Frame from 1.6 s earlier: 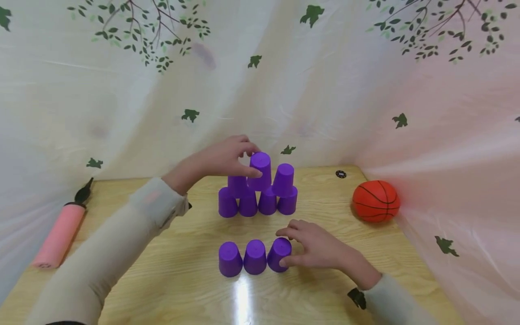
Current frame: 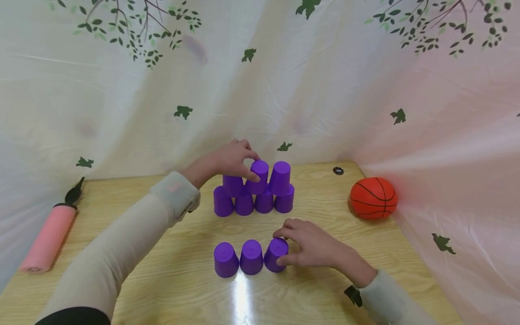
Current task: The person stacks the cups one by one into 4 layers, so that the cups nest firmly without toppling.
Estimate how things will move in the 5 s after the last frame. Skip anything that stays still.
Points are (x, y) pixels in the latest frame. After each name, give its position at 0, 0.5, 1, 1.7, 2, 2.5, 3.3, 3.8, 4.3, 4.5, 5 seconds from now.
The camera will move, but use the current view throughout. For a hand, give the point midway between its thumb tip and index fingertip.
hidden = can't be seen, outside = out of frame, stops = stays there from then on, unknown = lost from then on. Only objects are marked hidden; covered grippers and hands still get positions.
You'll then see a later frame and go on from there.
purple plastic cup: (276, 255) (276, 255) (276, 255) (276, 255) (276, 255) (276, 255) (278, 254) (280, 246) (286, 224) (288, 217) (289, 205)
left hand: (260, 171) (260, 172) (260, 171) (259, 172) (258, 172) (258, 171) (220, 181) (209, 224) (211, 256) (218, 262) (222, 262)
right hand: (277, 250) (277, 250) (277, 249) (277, 249) (277, 249) (277, 249) (278, 250) (282, 242) (287, 223) (289, 215) (290, 204)

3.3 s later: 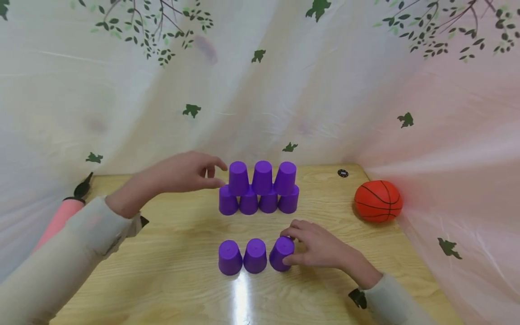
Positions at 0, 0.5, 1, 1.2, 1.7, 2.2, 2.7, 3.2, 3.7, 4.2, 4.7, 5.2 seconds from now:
purple plastic cup: (282, 254) (284, 246) (290, 224) (293, 217) (294, 205) (291, 186) (290, 168) (285, 155) (283, 152) stops
left hand: (226, 179) (215, 220) (216, 253) (222, 259) (226, 260) (232, 259) stops
right hand: (282, 250) (286, 242) (292, 223) (294, 215) (295, 204) (293, 183) (292, 164) (287, 151) (283, 147) stops

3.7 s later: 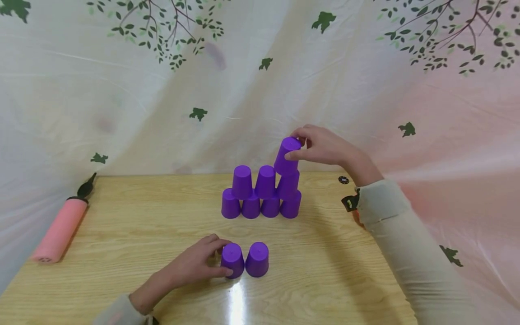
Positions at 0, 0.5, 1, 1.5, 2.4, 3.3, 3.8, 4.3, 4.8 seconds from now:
purple plastic cup: (232, 260) (232, 260) (232, 260) (232, 260) (232, 260) (232, 260) (231, 260) (226, 255) (216, 231)
left hand: (235, 260) (235, 260) (235, 260) (235, 260) (233, 259) (234, 260) (234, 260) (228, 252) (218, 229)
right hand: (288, 151) (286, 152) (287, 153) (285, 153) (285, 152) (287, 151) (287, 150) (296, 147) (320, 170)

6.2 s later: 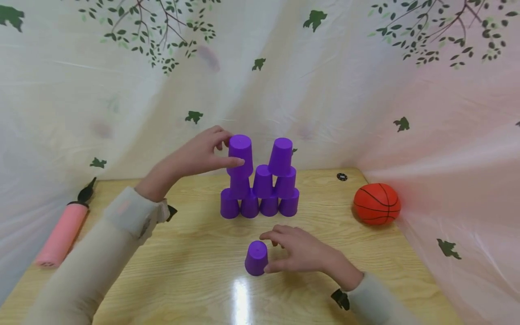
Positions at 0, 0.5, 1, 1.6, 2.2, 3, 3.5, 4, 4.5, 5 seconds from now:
purple plastic cup: (241, 155) (246, 155) (251, 156) stops
purple plastic cup: (257, 257) (257, 257) (257, 257) (257, 257) (257, 257) (257, 257) (257, 257) (257, 258) (258, 259) (264, 249)
left hand: (241, 155) (248, 152) (253, 154) (255, 155) (255, 155) (254, 156) (255, 157) (254, 156) (252, 155) (230, 166)

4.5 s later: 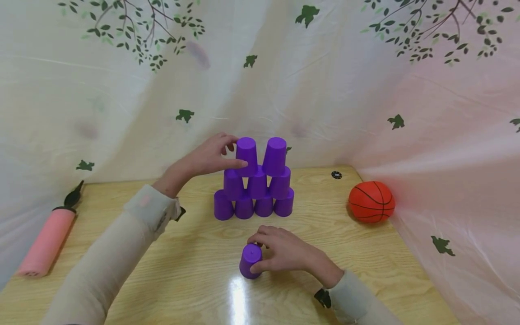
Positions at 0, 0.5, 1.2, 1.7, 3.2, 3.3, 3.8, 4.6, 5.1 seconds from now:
purple plastic cup: (251, 261) (257, 252) (282, 198) (284, 152) (264, 124) (264, 123) (261, 122) stops
left hand: (244, 155) (222, 166) (206, 215) (205, 237) (200, 247) unknown
right hand: (250, 259) (257, 248) (282, 196) (285, 148) (265, 115) (265, 115) (262, 113) stops

